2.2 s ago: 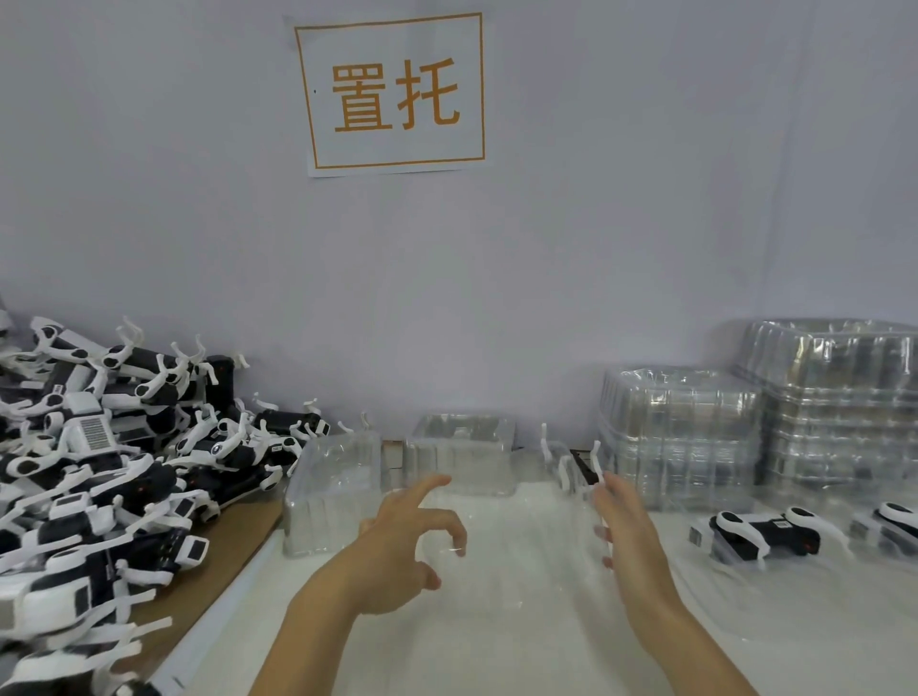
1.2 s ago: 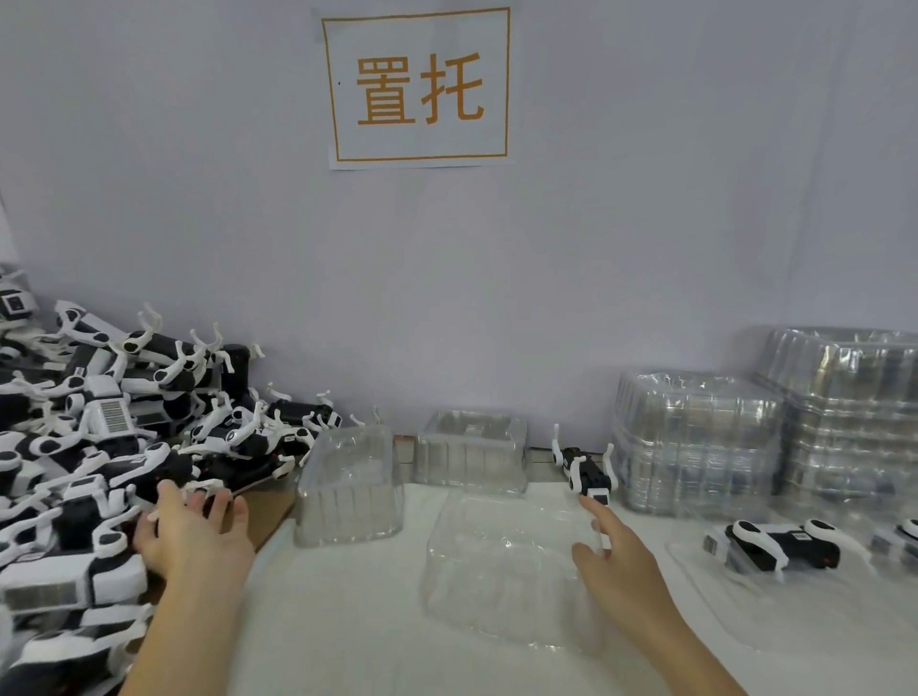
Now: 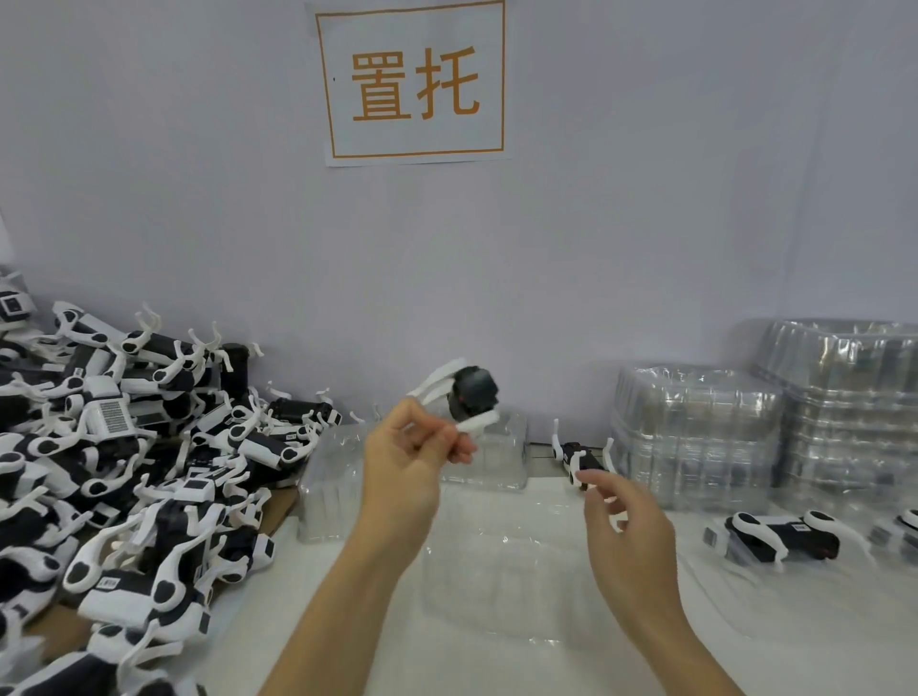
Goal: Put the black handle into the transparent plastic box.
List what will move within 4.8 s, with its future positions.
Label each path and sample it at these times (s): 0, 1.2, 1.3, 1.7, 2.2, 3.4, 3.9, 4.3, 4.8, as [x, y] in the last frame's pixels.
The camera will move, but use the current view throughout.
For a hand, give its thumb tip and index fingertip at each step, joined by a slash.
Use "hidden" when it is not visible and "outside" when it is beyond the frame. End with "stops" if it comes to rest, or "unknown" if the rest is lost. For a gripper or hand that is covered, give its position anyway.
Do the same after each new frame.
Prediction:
clear plastic tray: [511, 565] [514, 578] [517, 581] [527, 597] stops
black and white robot dog toy: [466, 395] [598, 450] [584, 454] [527, 525] [534, 535] [525, 563] stops
left hand: [443, 435]/[439, 440] [450, 528]/[443, 484] [457, 532]/[448, 486] [466, 522]/[475, 500] [470, 504]/[478, 508] [476, 528]/[484, 492] [505, 528]/[499, 524] [499, 529]/[489, 527] [500, 529]/[492, 528]
right hand: [591, 492]/[572, 476] [594, 476]/[600, 456] [584, 482]/[596, 455] [537, 541]/[539, 512] [552, 549]/[546, 511] [550, 548]/[533, 519] [576, 554]/[549, 512] [554, 531]/[547, 518] [554, 531]/[561, 499]

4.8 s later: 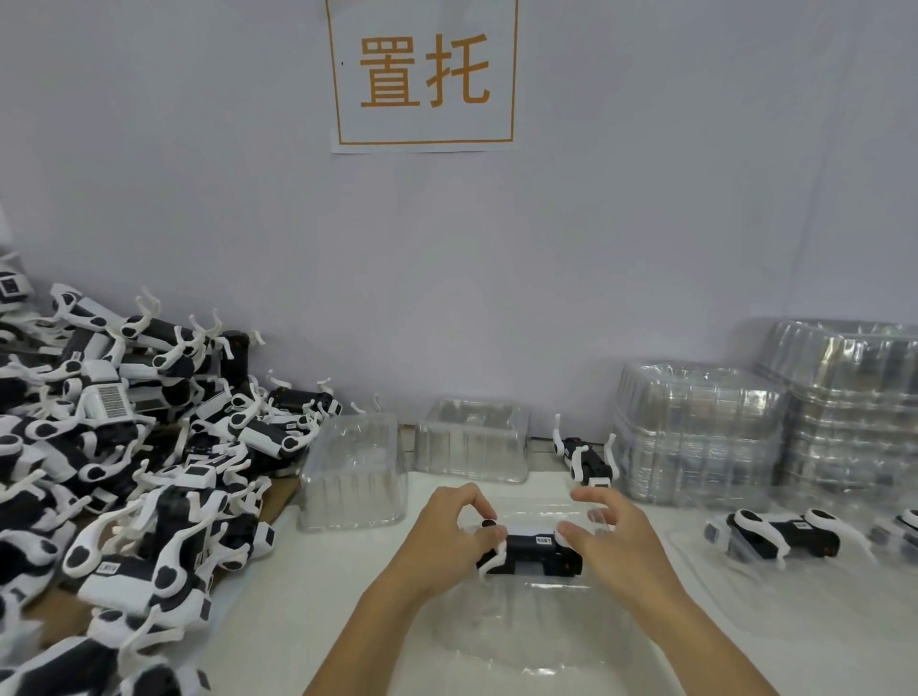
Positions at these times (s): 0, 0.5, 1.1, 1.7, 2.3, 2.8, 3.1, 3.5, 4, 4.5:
clear plastic tray: [528, 591] [528, 588] [493, 530] [480, 466] [477, 466] [501, 480] [519, 494] [516, 496] [525, 509] [520, 495]
black and white robot dog toy: [531, 552] [535, 553] [501, 489] [498, 448] [495, 449] [533, 484] [548, 503] [546, 499] [520, 489] [520, 480]
left hand: [503, 521]/[496, 520] [558, 598]/[537, 525] [526, 504]/[504, 477] [440, 435]/[490, 459] [444, 437]/[492, 461] [475, 452]/[500, 471] [498, 460]/[524, 480] [502, 462]/[527, 481] [530, 479]/[519, 466] [548, 546]/[514, 468]
right hand: [557, 525]/[564, 492] [575, 524]/[567, 491] [614, 509]/[595, 489] [525, 513]/[525, 487] [517, 517]/[517, 493] [563, 488]/[564, 454] [568, 481]/[574, 453] [566, 481]/[575, 452] [608, 483]/[584, 468] [569, 492]/[571, 469]

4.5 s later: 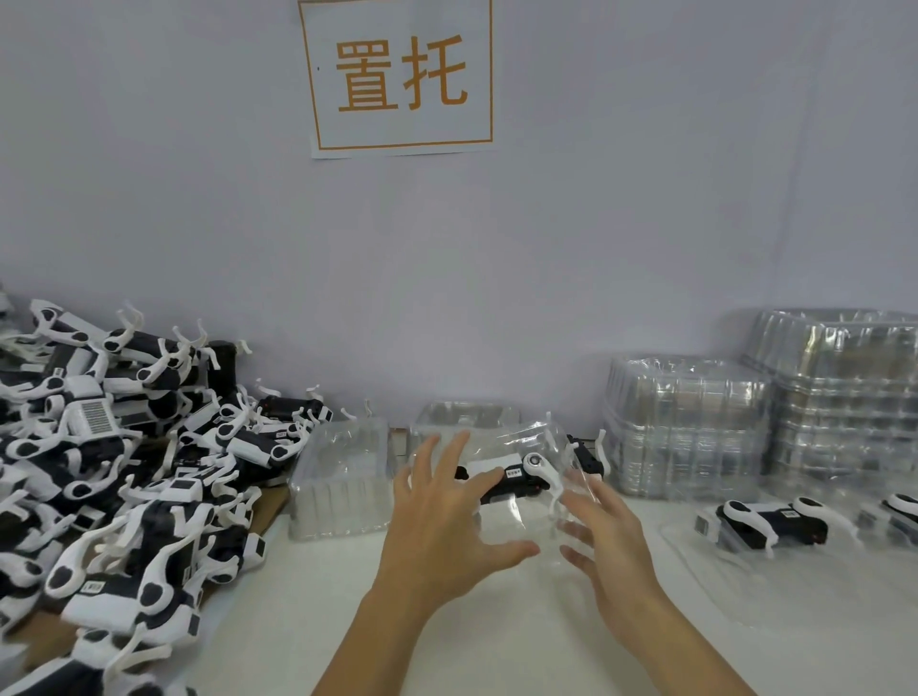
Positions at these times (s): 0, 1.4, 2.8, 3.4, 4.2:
clear plastic tray: [509, 495] [470, 459] [491, 513] [519, 563] [622, 551]
black and white robot dog toy: [509, 481] [486, 448] [491, 487] [519, 532] [626, 523]
left hand: [537, 546]/[503, 468] [423, 437]/[481, 462] [505, 492]/[485, 465] [442, 493]/[424, 488] [369, 496]/[349, 451]
right hand: [558, 490]/[559, 467] [506, 511]/[510, 476] [611, 479]/[603, 447] [551, 521]/[529, 521] [527, 522]/[516, 500]

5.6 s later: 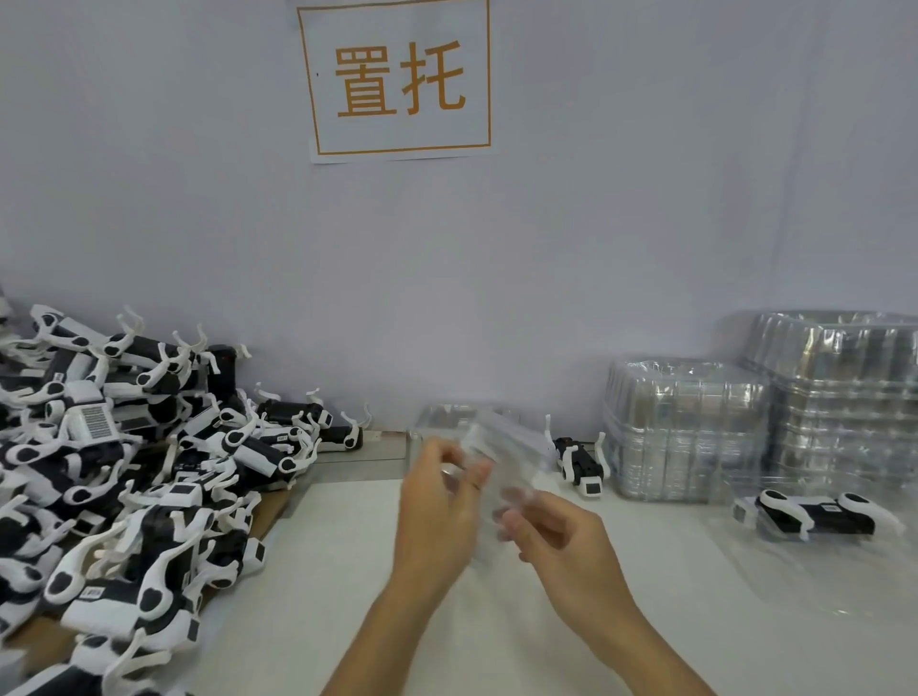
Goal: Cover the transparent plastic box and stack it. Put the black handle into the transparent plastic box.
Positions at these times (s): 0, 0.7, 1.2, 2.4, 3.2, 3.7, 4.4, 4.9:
clear plastic tray: [498, 485] [500, 493] [499, 494] [384, 543] [456, 570] [410, 591] [433, 598] [433, 598]
clear plastic tray: [503, 479] [507, 487] [509, 486] [566, 524] [582, 511] [604, 520] stops
left hand: [480, 458]/[472, 465] [474, 462]/[464, 470] [471, 459]/[457, 468] [291, 517]/[272, 508] [409, 529]/[375, 500] [412, 523]/[432, 488] [278, 545]/[279, 535] [257, 505]/[225, 471]
right hand: [505, 515]/[502, 497] [530, 511]/[509, 508] [548, 498]/[531, 501] [635, 506]/[679, 470] [602, 534]/[574, 493] [504, 541]/[487, 503] [517, 547]/[494, 552] [515, 546]/[490, 549]

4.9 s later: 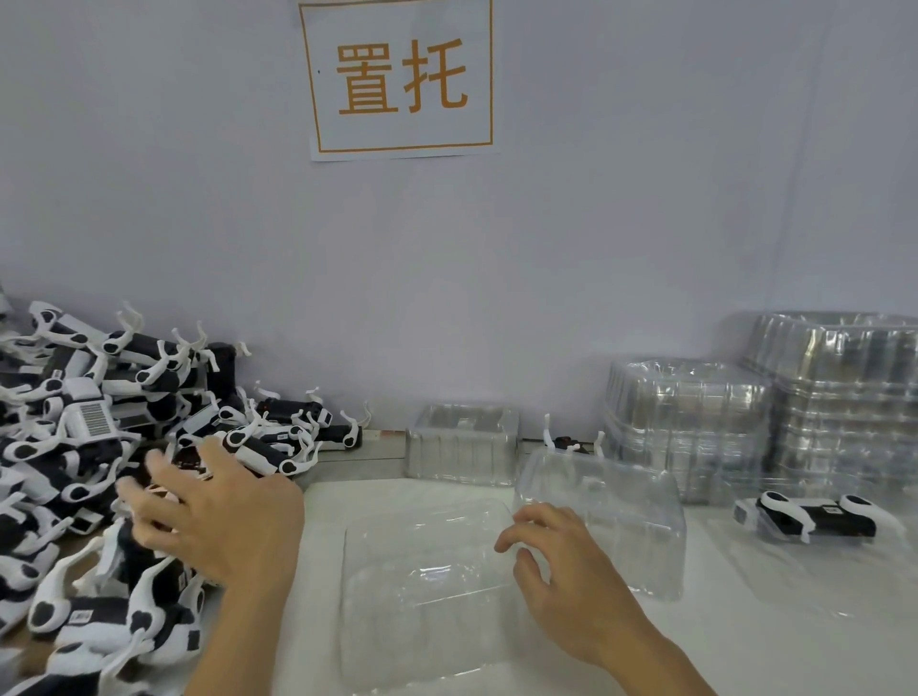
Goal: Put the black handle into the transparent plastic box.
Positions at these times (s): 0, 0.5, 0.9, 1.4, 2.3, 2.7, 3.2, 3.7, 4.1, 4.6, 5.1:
black and white robot dog toy: [146, 542] [169, 521] [176, 512] [149, 535] [372, 441] [443, 464] [527, 430] [514, 430] [553, 444] [520, 447] [438, 522]
black and white robot dog toy: [108, 623] [108, 623] [108, 623] [136, 605] [371, 519] [419, 552] [481, 481] [447, 441] [182, 444] [224, 486] [275, 533]
left hand: [256, 504]/[223, 469] [213, 510]/[176, 490] [199, 505]/[211, 468] [195, 481]/[217, 485] [291, 410]/[286, 408] [404, 415]/[424, 417] [437, 494]/[485, 430] [452, 458]/[459, 403] [197, 423]/[211, 456] [321, 473]/[307, 487] [366, 517]/[395, 523]
right hand: [515, 546]/[490, 549] [513, 550]/[490, 554] [513, 550]/[490, 556] [511, 549]/[488, 557] [430, 477]/[451, 418] [402, 502]/[408, 477] [478, 446]/[468, 434] [485, 426]/[484, 422] [544, 424]/[526, 438] [487, 467]/[523, 451] [449, 531]/[446, 489]

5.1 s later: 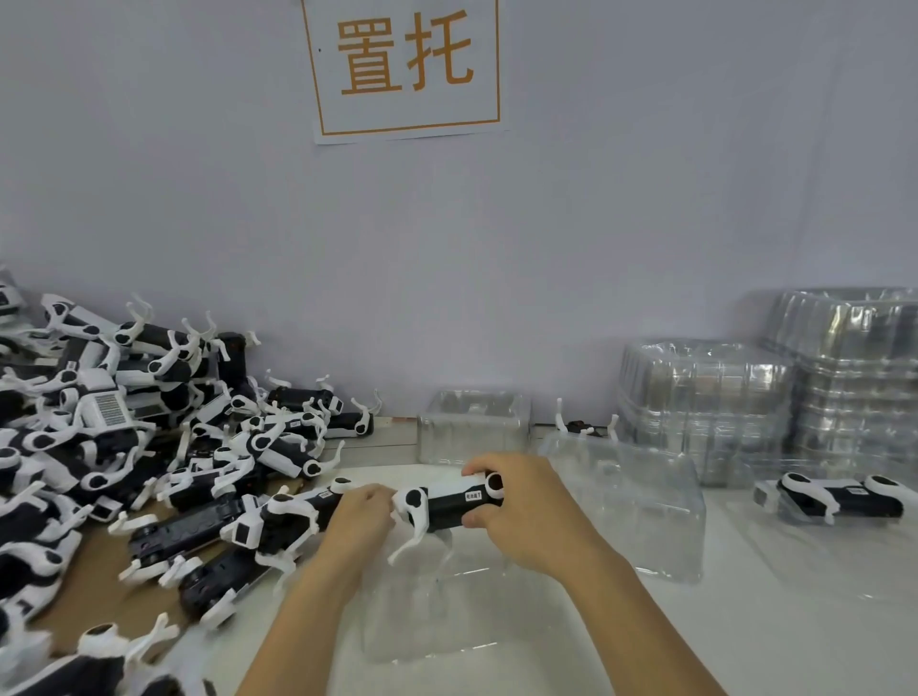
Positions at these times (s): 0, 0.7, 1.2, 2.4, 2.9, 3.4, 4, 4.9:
clear plastic tray: [452, 581] [454, 581] [457, 579] [455, 576] [456, 575] [448, 574] [457, 568] [348, 391]
clear plastic tray: [624, 507] [624, 507] [624, 507] [624, 507] [624, 507] [624, 507] [624, 507] [577, 507]
black and white robot dog toy: [452, 507] [444, 526] [444, 534] [453, 537] [458, 537] [445, 539] [467, 526] [374, 393]
left hand: [380, 503]/[409, 508] [404, 496]/[424, 497] [396, 523]/[418, 496] [430, 498]/[411, 499] [443, 512]/[409, 499] [407, 473]/[392, 490] [492, 545]/[473, 501] [309, 404]/[394, 409]
right hand: [463, 515]/[459, 474] [458, 525]/[454, 501] [462, 528]/[454, 501] [483, 509]/[470, 475] [504, 507]/[500, 501] [423, 515]/[431, 550] [520, 454]/[499, 462] [514, 486]/[505, 469]

